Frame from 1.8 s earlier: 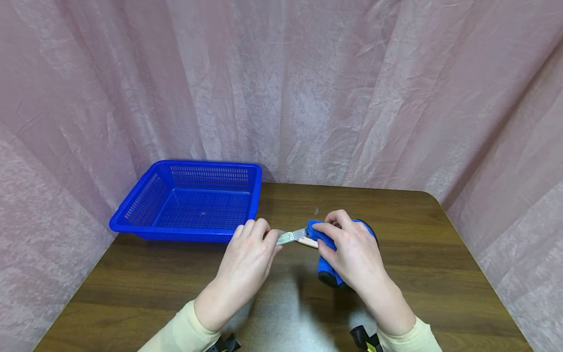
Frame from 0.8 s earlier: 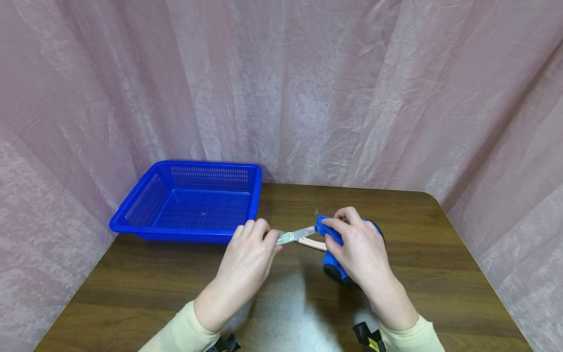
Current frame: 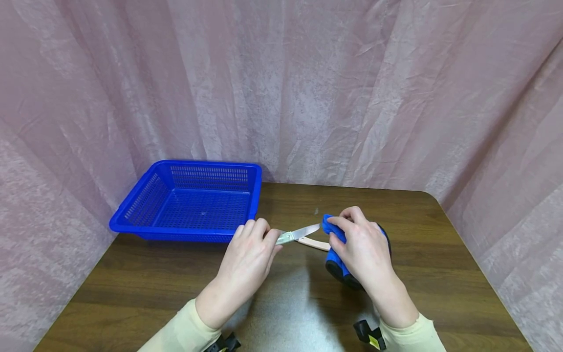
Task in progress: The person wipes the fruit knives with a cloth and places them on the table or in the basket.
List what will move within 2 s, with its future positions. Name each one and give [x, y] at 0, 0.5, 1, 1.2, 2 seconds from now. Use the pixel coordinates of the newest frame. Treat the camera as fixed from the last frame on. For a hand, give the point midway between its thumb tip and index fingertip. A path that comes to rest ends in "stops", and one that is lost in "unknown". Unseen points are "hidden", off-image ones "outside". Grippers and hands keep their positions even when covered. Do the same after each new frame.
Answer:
green-handled fruit knife: [289, 236] [286, 235] [277, 231] [272, 229] [241, 214]
blue cloth with black trim: [352, 250] [353, 252] [365, 257] [368, 258] [373, 263]
left hand: [276, 240] [275, 240] [265, 236] [260, 234] [230, 221]
right hand: [327, 225] [328, 228] [338, 233] [342, 235] [346, 243]

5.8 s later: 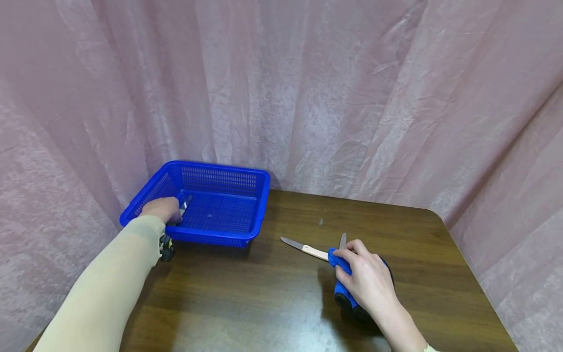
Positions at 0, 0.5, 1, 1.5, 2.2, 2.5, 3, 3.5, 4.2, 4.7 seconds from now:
blue cloth with black trim: [358, 278] [359, 277] [361, 278] [362, 279] [367, 280] [371, 281] [373, 282] [376, 282] stops
left hand: [174, 220] [181, 209] [200, 193] [220, 195] [248, 205] [263, 212] [294, 236] [315, 255] [324, 260] [324, 263]
right hand: [332, 258] [333, 257] [335, 258] [337, 259] [343, 258] [346, 259] [350, 259] [352, 259] stops

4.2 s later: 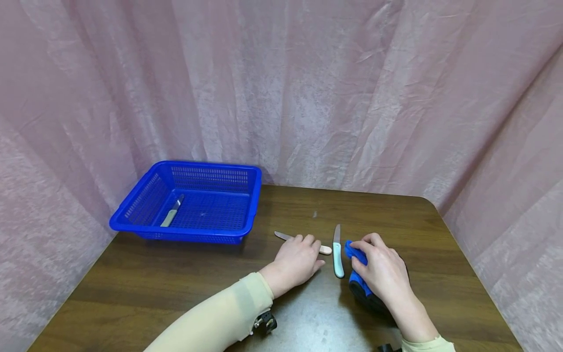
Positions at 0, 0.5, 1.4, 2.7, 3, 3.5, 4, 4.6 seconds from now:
cream-handled fruit knife: [304, 243] [303, 243] [297, 245] [291, 248] [291, 248] [290, 248] [287, 249] [284, 251]
blue cloth with black trim: [372, 273] [373, 273] [371, 272] [359, 268] [357, 267] [354, 267] [351, 265] [343, 263]
left hand: [318, 253] [318, 256] [310, 264] [283, 252] [282, 255] [280, 253] [275, 254] [272, 255]
right hand: [348, 250] [349, 251] [346, 250] [335, 246] [333, 246] [331, 245] [327, 244] [319, 244]

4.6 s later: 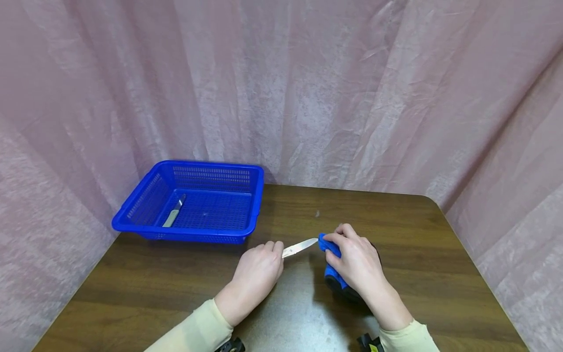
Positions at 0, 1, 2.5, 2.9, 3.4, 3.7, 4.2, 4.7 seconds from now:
blue cloth with black trim: [347, 263] [330, 262] [344, 257] [350, 255] [345, 256] [336, 260] [329, 264] [333, 263]
right hand: [323, 244] [306, 244] [320, 235] [326, 233] [319, 235] [311, 241] stops

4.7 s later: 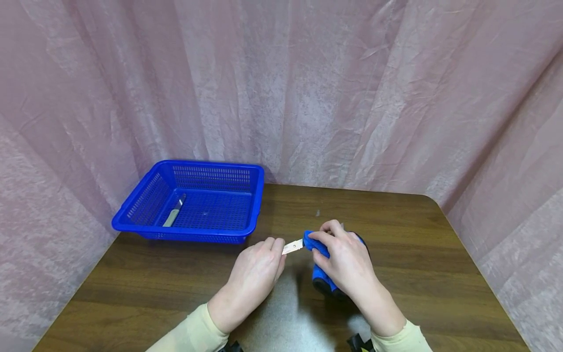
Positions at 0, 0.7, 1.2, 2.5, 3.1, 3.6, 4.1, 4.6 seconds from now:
blue cloth with black trim: [334, 262] [345, 257] [351, 255] [334, 261] [333, 262] [340, 259] [348, 256] [354, 254]
right hand: [309, 243] [319, 236] [325, 233] [308, 242] [308, 243] [315, 239] [322, 235] [328, 232]

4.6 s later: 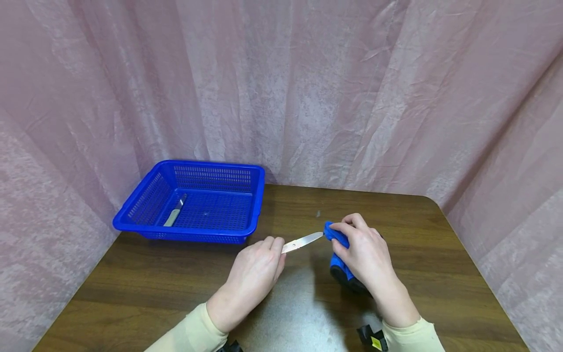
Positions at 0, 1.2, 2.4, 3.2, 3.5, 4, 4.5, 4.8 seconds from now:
blue cloth with black trim: [355, 255] [356, 255] [355, 255] [354, 255] [353, 255] [347, 254] [333, 259] [333, 259]
right hand: [328, 233] [330, 231] [329, 231] [327, 233] [327, 232] [320, 232] [308, 241] [308, 242]

